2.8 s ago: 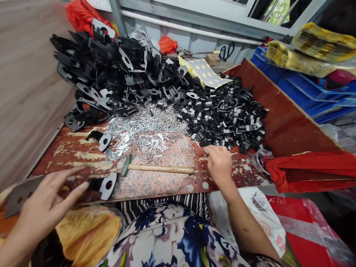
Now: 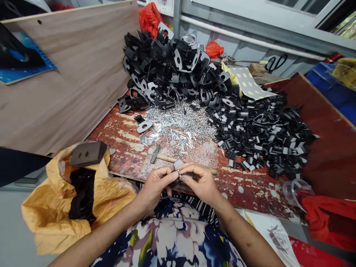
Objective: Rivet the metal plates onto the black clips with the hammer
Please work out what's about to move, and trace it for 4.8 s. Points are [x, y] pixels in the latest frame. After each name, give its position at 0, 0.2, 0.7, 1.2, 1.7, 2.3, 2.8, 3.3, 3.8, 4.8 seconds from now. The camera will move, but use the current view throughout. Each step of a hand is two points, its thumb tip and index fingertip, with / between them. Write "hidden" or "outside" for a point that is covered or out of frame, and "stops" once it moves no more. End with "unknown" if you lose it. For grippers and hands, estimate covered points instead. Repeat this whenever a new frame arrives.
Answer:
hammer with wooden handle and green head: [179, 162] [179, 162] [179, 162] [179, 162] [179, 162] [179, 162] [170, 171] [161, 178] [169, 167] [179, 169]
dark plate with round hole: [178, 168] [179, 169] [172, 164] [171, 162] [166, 163] [129, 197] [136, 179] [134, 186] hidden hidden
dark plate with round hole: [144, 125] [144, 125] [144, 125] [144, 125] [144, 125] [144, 125] [144, 125] [144, 125] [144, 125] [146, 148]
small black clip: [177, 177] [172, 177] [164, 173] [164, 173] hidden hidden hidden hidden hidden hidden
left hand: [180, 174]/[171, 184] [175, 174]/[168, 183] [164, 167]/[164, 173] [166, 162]/[167, 168] [165, 163]/[160, 173] [125, 185]/[133, 181] [132, 171]/[132, 184] [130, 169]/[132, 182] [82, 160]/[86, 159] [147, 159]/[143, 152]
right hand: [183, 174]/[180, 173] [197, 152]/[191, 152] [200, 146]/[194, 145] [177, 170]/[167, 170] [163, 178]/[157, 177] [185, 169]/[188, 165] [189, 181]/[179, 169] [181, 184]/[172, 172] [181, 174]/[174, 163] [230, 161]/[235, 161]

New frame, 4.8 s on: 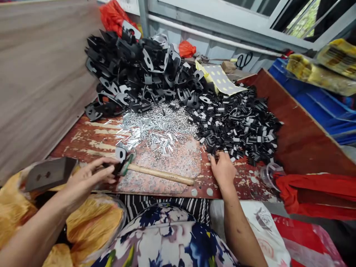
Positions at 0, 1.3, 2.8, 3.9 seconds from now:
dark plate with round hole: [120, 157] [155, 175] [163, 172] [148, 172]
small black clip: [215, 156] [168, 169] [162, 185] [133, 184]
left hand: [119, 170]/[117, 162] [149, 188]/[151, 191] [166, 189]/[158, 196] [130, 174]/[135, 177]
right hand: [212, 156]/[217, 155] [175, 170]/[163, 167] [166, 188]/[172, 187] [174, 156]/[168, 157]

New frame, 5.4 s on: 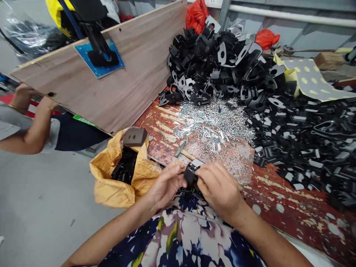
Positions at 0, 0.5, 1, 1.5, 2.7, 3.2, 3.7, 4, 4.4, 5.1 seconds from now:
hammer with wooden handle and green head: [200, 163] [203, 166] [193, 170] [199, 166] [208, 166] [212, 165] stops
dark plate with round hole: [195, 167] [166, 180] [166, 170] [155, 170] hidden hidden hidden hidden hidden hidden
dark plate with round hole: hidden hidden hidden hidden hidden [190, 114] [180, 126] [171, 137] [180, 151] [184, 156]
small black clip: hidden hidden hidden hidden hidden [298, 182] [314, 185] [245, 172] [183, 164] [189, 169]
left hand: [187, 172]/[185, 170] [163, 163]/[167, 166] [166, 157]/[166, 169] [150, 156]/[153, 160] [180, 101]/[176, 102] [190, 115]/[184, 115] unknown
right hand: [199, 177]/[193, 177] [208, 170]/[211, 170] [210, 179]/[198, 164] [208, 174]/[201, 162] [207, 172]/[206, 166] [303, 186]/[301, 187] [318, 191]/[315, 181] [253, 176]/[245, 170] [195, 175]/[183, 173] [195, 170]/[187, 174]

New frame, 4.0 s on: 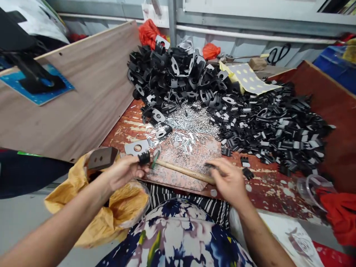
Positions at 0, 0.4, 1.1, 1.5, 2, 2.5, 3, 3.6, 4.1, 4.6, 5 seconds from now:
dark plate with round hole: [138, 149] [149, 161] [157, 165] [147, 163] [157, 168] [151, 169] [136, 167] [115, 167] [116, 161] [119, 166] [115, 173]
small black clip: [209, 165] [150, 174] [162, 177] [172, 159] [157, 178] [150, 180] [134, 177] [114, 176] [114, 176] [113, 176] [110, 184]
left hand: [148, 158]/[149, 159] [154, 164]/[150, 163] [153, 179]/[157, 171] [148, 172]/[146, 184] [155, 174]/[161, 177] [149, 174]/[156, 177] [132, 171]/[139, 176] [113, 173]/[120, 178] [119, 169]/[116, 183] [118, 173]/[114, 184] [112, 179]/[114, 186]
right hand: [216, 167]/[208, 164] [164, 181]/[151, 183] [168, 176]/[161, 182] [174, 161]/[166, 160] [164, 166]/[154, 165] [160, 171]/[148, 167] [142, 174]/[134, 169] [127, 148]/[119, 147] [117, 172]/[105, 172] [138, 127]/[139, 127] [137, 132]/[136, 131]

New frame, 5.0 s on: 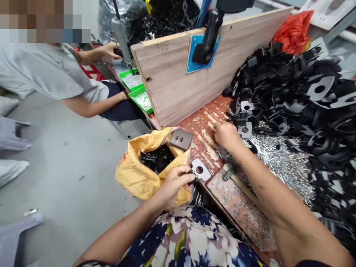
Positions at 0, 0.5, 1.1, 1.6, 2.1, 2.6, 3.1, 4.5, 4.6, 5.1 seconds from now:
hammer with wooden handle and green head: [247, 193] [247, 193] [247, 193] [247, 193] [247, 193] [247, 193] [247, 193] [243, 213] [245, 210] [250, 198]
dark plate with round hole: [199, 171] [221, 184] [228, 193] [231, 193] [237, 197] [227, 203] [241, 202] [208, 194] [208, 194] [162, 160]
small black clip: [191, 178] [211, 192] [217, 204] [225, 207] [232, 209] hidden hidden hidden hidden hidden
left hand: [196, 176]/[192, 181] [216, 181]/[212, 183] [223, 189]/[219, 190] [227, 191]/[219, 188] [235, 192]/[230, 188] [236, 196]/[228, 192] unknown
right hand: [218, 133]/[216, 130] [232, 192]/[221, 189] [230, 205]/[221, 200] [236, 206]/[228, 199] [241, 202]/[241, 205] [231, 202]/[226, 201] [239, 214]/[232, 206] [262, 241]/[260, 220] [262, 241]/[261, 219] [260, 192]/[254, 184]

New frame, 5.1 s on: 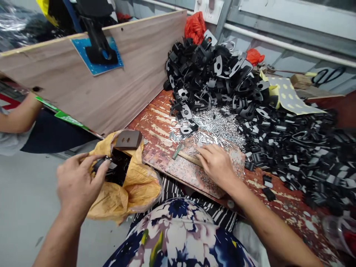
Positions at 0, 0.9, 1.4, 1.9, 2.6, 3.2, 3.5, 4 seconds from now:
dark plate with round hole: [187, 129] [197, 185] [216, 190] [205, 178] [203, 172] [192, 164] [189, 166] [192, 167]
small black clip: hidden [271, 178] [262, 176] [211, 187] [204, 183] [187, 174] [186, 176] [188, 172]
left hand: [110, 160]/[107, 157] [202, 181]/[197, 174] [217, 188]/[210, 192] [212, 181]/[209, 192] [206, 176]/[207, 182] [187, 171]/[189, 179] [187, 169]/[189, 175] [191, 169]/[187, 175]
right hand: [199, 154]/[196, 150] [263, 178]/[264, 172] [264, 179]/[256, 171] [216, 174]/[208, 169] [211, 179]/[202, 169] [193, 174]/[183, 165] [192, 171]/[184, 165] [224, 148]/[220, 145]

